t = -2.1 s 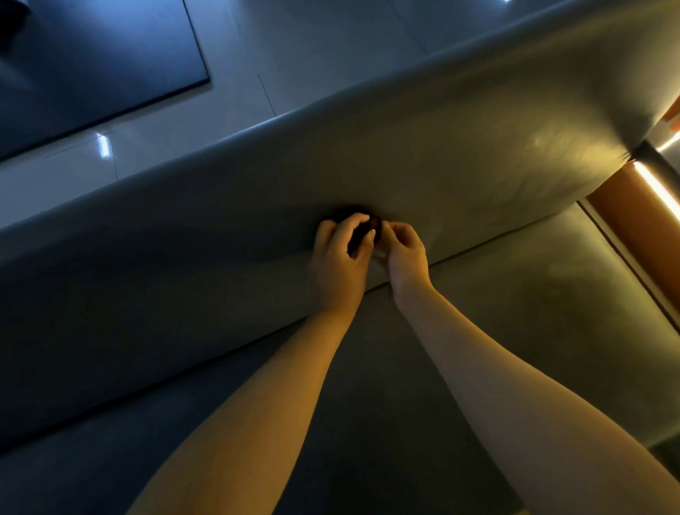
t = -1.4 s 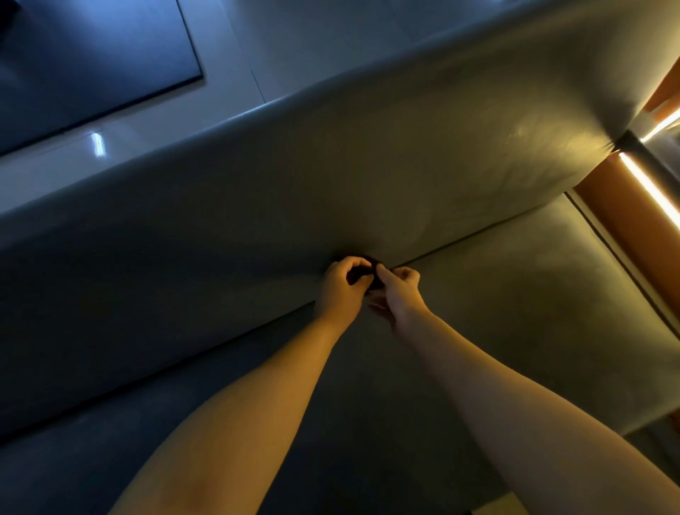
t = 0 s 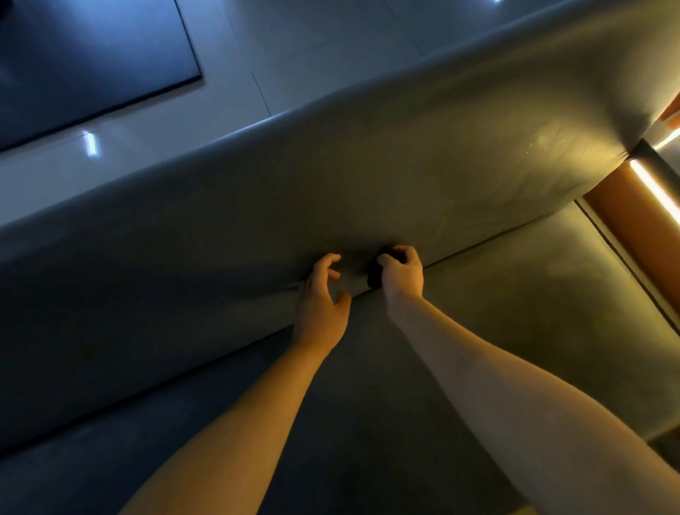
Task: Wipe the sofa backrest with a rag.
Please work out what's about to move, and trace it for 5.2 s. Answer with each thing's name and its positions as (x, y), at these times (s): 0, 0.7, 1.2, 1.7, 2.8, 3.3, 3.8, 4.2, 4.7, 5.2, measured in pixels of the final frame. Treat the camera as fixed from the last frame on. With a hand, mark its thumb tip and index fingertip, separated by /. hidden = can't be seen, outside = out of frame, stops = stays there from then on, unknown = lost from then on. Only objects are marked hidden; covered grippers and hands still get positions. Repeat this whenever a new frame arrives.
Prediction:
dark rag: (382, 268) (363, 237) (223, 265) (177, 246) (348, 137) (449, 94) (443, 307) outside outside outside
left hand: (342, 294)/(338, 259) (278, 317)/(259, 269) (199, 325)/(166, 268) (169, 328)/(135, 274) (357, 160)/(323, 101) (395, 151)/(370, 83) (423, 330)/(416, 285) outside outside outside
right hand: (384, 255)/(386, 252) (371, 220)/(389, 224) (224, 256)/(236, 237) (158, 243)/(160, 228) (358, 144)/(342, 103) (471, 111)/(485, 57) (445, 291)/(445, 245) outside outside outside

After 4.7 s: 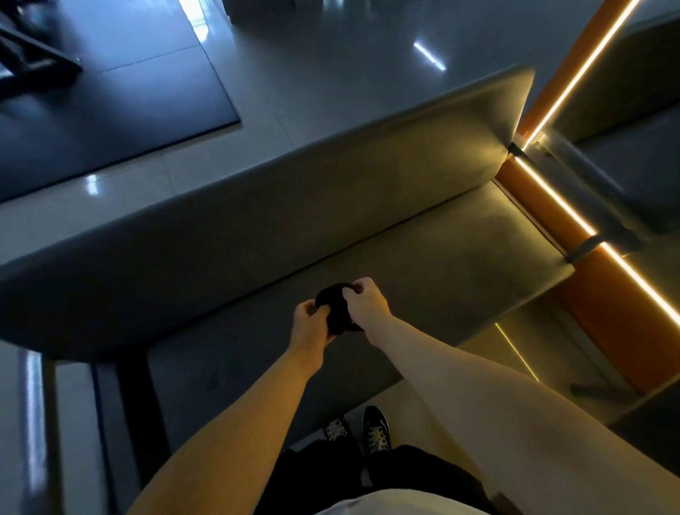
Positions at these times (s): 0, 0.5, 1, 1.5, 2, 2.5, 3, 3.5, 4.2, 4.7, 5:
dark rag: (336, 307) (326, 294) (412, 244) (474, 196) (459, 198) (412, 225) (446, 191) (446, 189) (378, 197) (392, 174) (329, 191)
left hand: (331, 308)/(325, 301) (325, 286)/(317, 274) (410, 241)/(412, 235) (447, 207)/(442, 205) (425, 223)/(427, 214) (408, 224)/(405, 218) (423, 214)/(419, 205) (412, 215)/(410, 204) (367, 212)/(363, 199) (354, 213)/(350, 197) (325, 205)/(313, 190)
right hand: (348, 288)/(352, 284) (337, 280)/(331, 284) (414, 235)/(418, 230) (484, 200)/(481, 189) (460, 198)/(466, 194) (416, 225)/(411, 219) (445, 197)/(450, 184) (450, 191)/(454, 182) (379, 202)/(379, 187) (392, 175)/(395, 161) (333, 192)/(331, 180)

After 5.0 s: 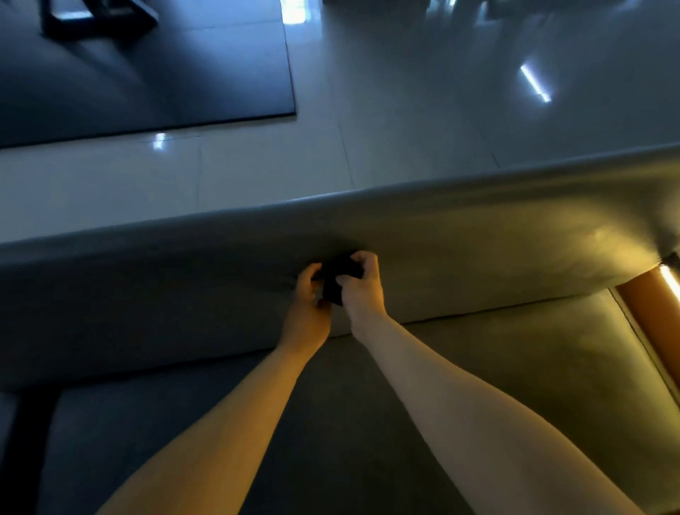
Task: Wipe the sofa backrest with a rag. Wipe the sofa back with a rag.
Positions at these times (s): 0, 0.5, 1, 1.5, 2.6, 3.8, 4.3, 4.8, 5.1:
dark rag: (340, 276) (90, 437) outside outside outside outside outside outside outside
left hand: (328, 297)/(316, 264) (68, 435)/(92, 383) outside outside outside outside outside outside outside
right hand: (347, 279)/(349, 258) (86, 441)/(98, 402) outside outside outside outside outside outside outside

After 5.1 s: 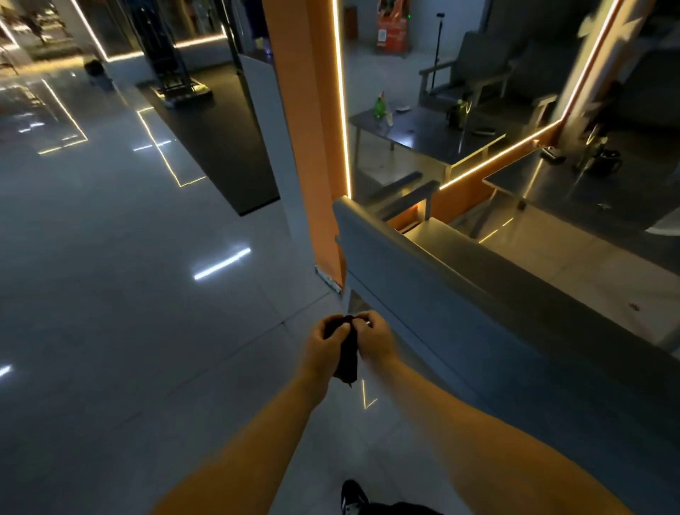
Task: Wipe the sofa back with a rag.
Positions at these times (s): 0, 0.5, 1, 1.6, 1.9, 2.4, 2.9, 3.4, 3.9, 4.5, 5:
dark rag: (345, 347) (307, 247) (323, 222) (345, 231) (334, 219) (344, 233) (337, 211) (342, 237) (348, 244) stops
left hand: (346, 329)/(346, 322) (306, 237)/(311, 231) (319, 210)/(325, 205) (341, 217)/(342, 208) (340, 219)/(341, 210) (338, 223)/(341, 206) (339, 225)/(342, 209) (337, 225)/(341, 212) (348, 235)/(340, 214) (347, 233)/(352, 224) (353, 239)/(356, 235)
right hand: (355, 324)/(352, 327) (311, 236)/(316, 229) (331, 223)/(330, 218) (340, 233)/(344, 228) (336, 219)/(336, 215) (344, 239)/(342, 231) (335, 217)/(335, 212) (345, 238)/(344, 233) (350, 247)/(347, 243) (353, 243)/(354, 237) (356, 241)/(361, 237)

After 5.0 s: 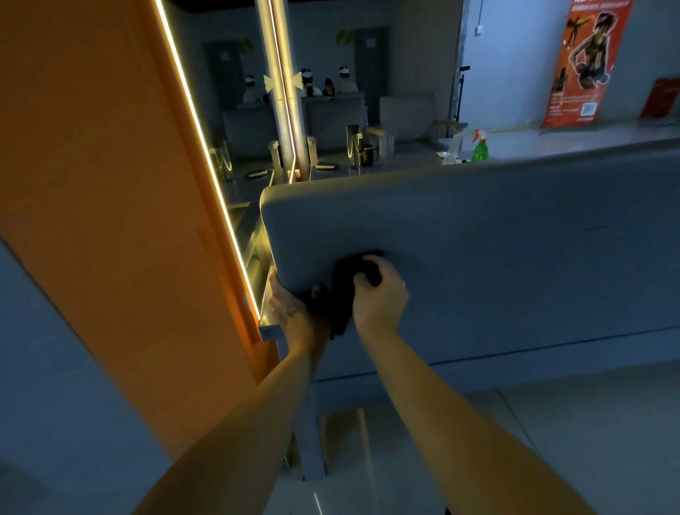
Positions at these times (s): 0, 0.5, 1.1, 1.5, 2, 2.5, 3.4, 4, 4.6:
dark rag: (350, 285) (401, 267) (392, 266) (411, 274) (380, 282) (385, 285) (367, 281) (356, 282) (385, 283)
left hand: (317, 295)/(302, 295) (319, 286)/(274, 272) (318, 285)/(275, 273) (322, 285)/(273, 268) (320, 286)/(269, 277) (320, 286)/(272, 271) stops
right hand: (360, 272)/(363, 257) (416, 260)/(422, 252) (403, 258)/(409, 247) (422, 259)/(432, 247) (387, 272)/(391, 259) (395, 279)/(394, 266) (371, 269)/(377, 262) (359, 270)/(367, 259) (397, 262)/(406, 256)

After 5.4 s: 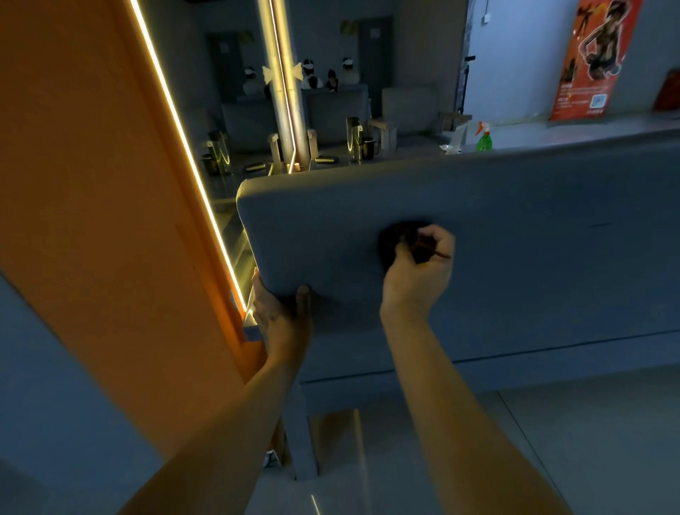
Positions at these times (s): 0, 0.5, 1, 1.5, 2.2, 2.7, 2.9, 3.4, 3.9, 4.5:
dark rag: (406, 244) (373, 276) (342, 308) (363, 285) (361, 278) (420, 258) (405, 265) (398, 254) (331, 285) (409, 255)
left hand: (306, 285)/(257, 266) (307, 284)/(255, 265) (304, 286)/(255, 273) (305, 285)/(255, 275) (352, 278)/(337, 266) (419, 263)/(430, 264) (392, 266)/(398, 261) (389, 256)/(387, 248) (322, 295)/(313, 285) (402, 262)/(403, 254)
right hand: (404, 248)/(420, 235) (380, 263)/(390, 250) (350, 302)/(351, 290) (368, 285)/(374, 272) (409, 250)/(410, 259) (419, 242)/(416, 242) (416, 248)/(416, 243) (413, 254)/(418, 241) (421, 261)/(422, 243) (429, 246)/(421, 242)

